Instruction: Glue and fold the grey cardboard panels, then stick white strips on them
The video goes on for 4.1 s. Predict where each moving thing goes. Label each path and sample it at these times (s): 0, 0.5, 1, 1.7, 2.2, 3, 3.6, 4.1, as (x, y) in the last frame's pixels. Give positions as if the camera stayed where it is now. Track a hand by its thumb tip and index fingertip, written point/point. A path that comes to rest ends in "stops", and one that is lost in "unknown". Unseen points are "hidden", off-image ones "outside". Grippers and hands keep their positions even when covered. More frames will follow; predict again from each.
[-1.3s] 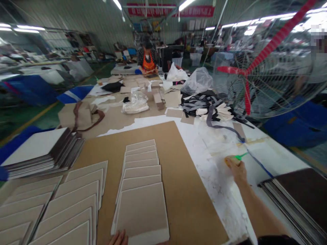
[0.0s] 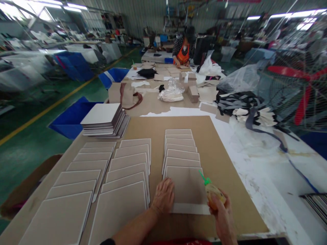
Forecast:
glue bottle with green nozzle: (214, 195) (214, 191) (213, 187) (213, 186) (212, 186) (190, 184) (185, 182) (211, 178)
left hand: (171, 192)/(175, 183) (170, 185)/(172, 175) (170, 185)/(172, 175) (171, 185)/(172, 176) (170, 186)/(171, 176) (171, 187)/(172, 179) (171, 187)/(172, 178) (171, 186)/(170, 175)

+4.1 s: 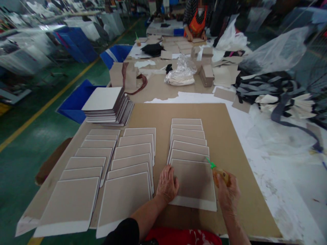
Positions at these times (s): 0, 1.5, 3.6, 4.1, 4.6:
glue bottle with green nozzle: (220, 176) hidden (214, 156) (215, 157) hidden

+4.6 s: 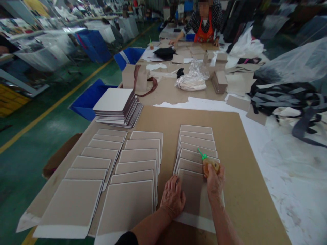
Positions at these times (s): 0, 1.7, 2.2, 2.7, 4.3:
glue bottle with green nozzle: hidden (222, 160) (208, 156) (193, 151) (190, 144)

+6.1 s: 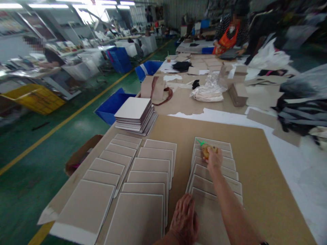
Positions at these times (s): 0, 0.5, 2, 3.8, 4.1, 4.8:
glue bottle with green nozzle: (208, 151) (189, 160) hidden (163, 168) (162, 171) (159, 183)
left hand: (192, 218)/(195, 201) (166, 220)/(173, 212) (129, 210)/(134, 200) (113, 241)/(124, 222) (114, 240)/(124, 222) outside/(125, 221)
right hand: (208, 147)/(210, 147) (188, 156)/(192, 158) unknown

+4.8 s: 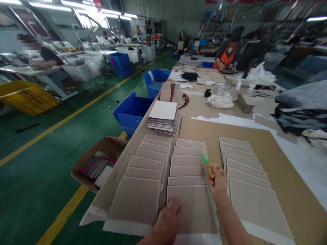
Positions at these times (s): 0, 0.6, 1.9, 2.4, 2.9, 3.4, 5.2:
glue bottle with green nozzle: (212, 169) hidden (201, 176) (220, 191) (206, 188) (194, 186) (199, 198)

